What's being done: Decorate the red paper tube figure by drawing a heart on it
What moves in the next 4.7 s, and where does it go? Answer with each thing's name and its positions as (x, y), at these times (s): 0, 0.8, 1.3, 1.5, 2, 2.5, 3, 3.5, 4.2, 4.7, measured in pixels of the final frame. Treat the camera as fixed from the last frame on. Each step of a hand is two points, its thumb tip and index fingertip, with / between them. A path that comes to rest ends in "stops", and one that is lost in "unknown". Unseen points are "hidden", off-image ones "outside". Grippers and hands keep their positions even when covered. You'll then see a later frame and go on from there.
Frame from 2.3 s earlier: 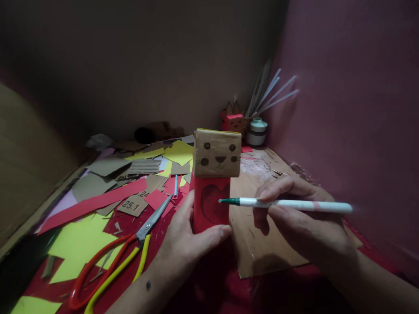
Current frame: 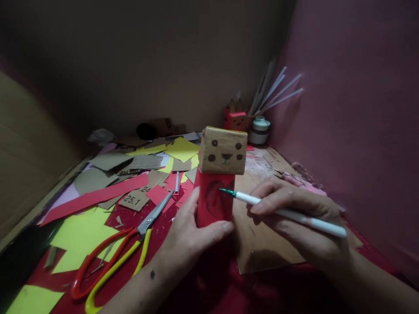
white marker with pink band: (282, 211) (278, 221) (277, 226) (279, 226) (276, 226) (278, 226) (282, 228) (282, 225) (283, 225) (281, 212)
right hand: (261, 221)/(254, 224) (261, 227)/(251, 235) (254, 233)/(250, 254) (259, 237)/(255, 258) (266, 233)/(244, 245) (267, 232)/(247, 247) (269, 232)/(250, 244) (266, 225)/(254, 225) (264, 225)/(256, 229) (266, 210)/(255, 209)

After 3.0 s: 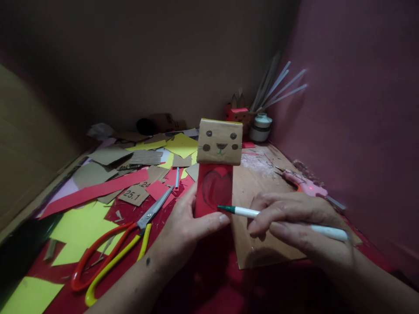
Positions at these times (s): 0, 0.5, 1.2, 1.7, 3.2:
red tube figure with cardboard head: (217, 169) (218, 169) (219, 170) (221, 171) (205, 155)
white marker with pink band: (282, 222) (281, 219) (283, 219) (281, 206) (294, 228)
left hand: (233, 213)/(226, 191) (234, 214)/(229, 188) (235, 215)/(229, 189) (238, 219)/(231, 187) (227, 200)/(218, 187)
right hand: (268, 226)/(248, 238) (265, 219)/(253, 219) (263, 218)/(255, 222) (265, 205)/(254, 203) (278, 231)/(290, 235)

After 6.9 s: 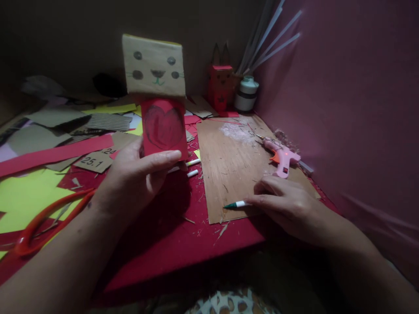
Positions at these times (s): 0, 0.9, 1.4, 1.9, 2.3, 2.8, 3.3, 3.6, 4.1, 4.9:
right hand: (257, 201)/(242, 204) (260, 200)/(243, 205) (258, 200)/(242, 208) (253, 202)/(242, 208) (259, 200)/(245, 209) (252, 200)/(247, 206) (254, 199)/(247, 206) (252, 200)/(248, 207) (251, 200)/(250, 209) (252, 201)/(248, 205)

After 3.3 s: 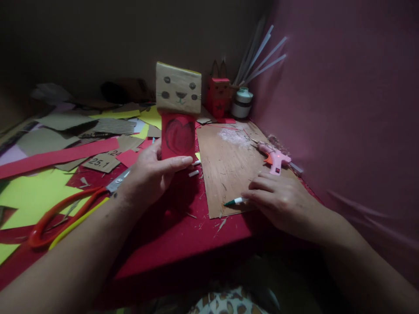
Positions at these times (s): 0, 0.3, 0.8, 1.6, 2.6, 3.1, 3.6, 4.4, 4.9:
red tube figure with cardboard head: (179, 113) (179, 112) (177, 112) (179, 113) (178, 114) (178, 114) (153, 106) (213, 110) (213, 122)
white marker with pink band: (252, 199) (252, 199) (251, 199) (251, 198) (251, 199) (251, 201) (238, 172) (268, 126) (263, 135)
left hand: (198, 158)/(195, 141) (200, 158)/(194, 141) (199, 158)/(192, 140) (199, 157)/(193, 139) (199, 158)/(193, 140) (201, 157)/(193, 142) (187, 151)/(172, 133) (229, 140)/(215, 125) (219, 150)/(214, 130)
right hand: (250, 194)/(244, 202) (247, 195)/(244, 203) (247, 195)/(246, 205) (248, 197)/(245, 201) (251, 196)/(244, 203) (254, 197)/(241, 204) (235, 177)/(228, 178) (259, 129)/(255, 128) (254, 136)/(249, 134)

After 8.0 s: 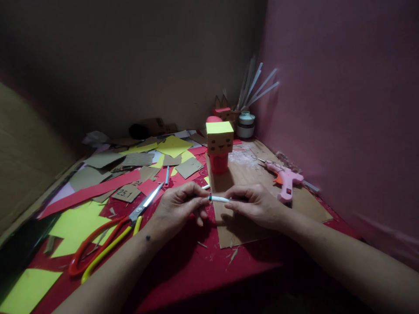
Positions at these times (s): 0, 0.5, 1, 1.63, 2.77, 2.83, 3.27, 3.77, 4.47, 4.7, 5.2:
red tube figure with cardboard head: (219, 149) (219, 149) (219, 149) (219, 149) (219, 149) (219, 148) (218, 147) (220, 137) (171, 146) (170, 150) (177, 153)
white marker with pink band: (229, 201) (240, 177) (238, 181) (235, 181) (235, 181) (235, 181) (235, 181) (235, 181) (235, 181) hidden hidden
white marker with yellow band: (203, 188) (190, 195) (191, 189) (238, 185) (262, 161) (262, 160) (262, 159) (271, 157) (235, 159) (228, 180) (231, 181)
white marker cap: (206, 198) (223, 173) (222, 180) (221, 181) (221, 181) (221, 181) (221, 181) (221, 181) (221, 181) hidden hidden
white marker cap: (207, 187) (205, 187) (208, 180) hidden (197, 197) (197, 197) (197, 197) (197, 197) (197, 197) hidden hidden
left hand: (211, 198)/(207, 200) (183, 192)/(179, 192) (186, 191)/(181, 198) unknown
right hand: (224, 203)/(219, 204) (239, 178)/(236, 180) (239, 175)/(232, 175) (229, 185)/(229, 192) (261, 152)/(258, 157) (262, 151)/(258, 156) (262, 152)/(258, 155) (270, 154)/(262, 155) (222, 152)/(218, 154) (213, 178)/(208, 174) (215, 179)/(209, 175)

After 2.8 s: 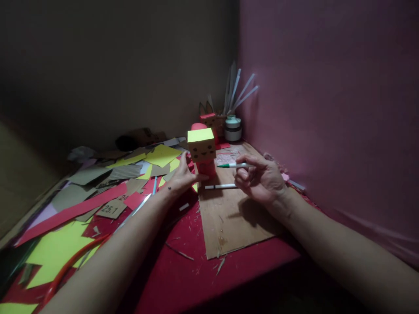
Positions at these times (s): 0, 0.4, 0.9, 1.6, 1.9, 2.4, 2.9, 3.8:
red tube figure with cardboard head: (203, 155) (201, 155) (195, 147) (141, 163) (137, 168) (147, 169) (151, 169) hidden
white marker with yellow band: (243, 166) (244, 163) (243, 165) (178, 178) (165, 204) (180, 200) (181, 203) (182, 199)
left hand: (210, 175)/(201, 154) (217, 177)/(207, 163) (204, 174)/(195, 160) (192, 186)/(187, 183) (193, 193)/(185, 186) (194, 193)/(190, 191) (196, 193)/(190, 186) unknown
right hand: (242, 157)/(239, 162) (242, 157)/(239, 161) (245, 160)/(238, 162) (196, 164)/(192, 166) (189, 190)/(183, 187) (193, 190)/(187, 187) (193, 193)/(187, 191) (197, 190)/(190, 187)

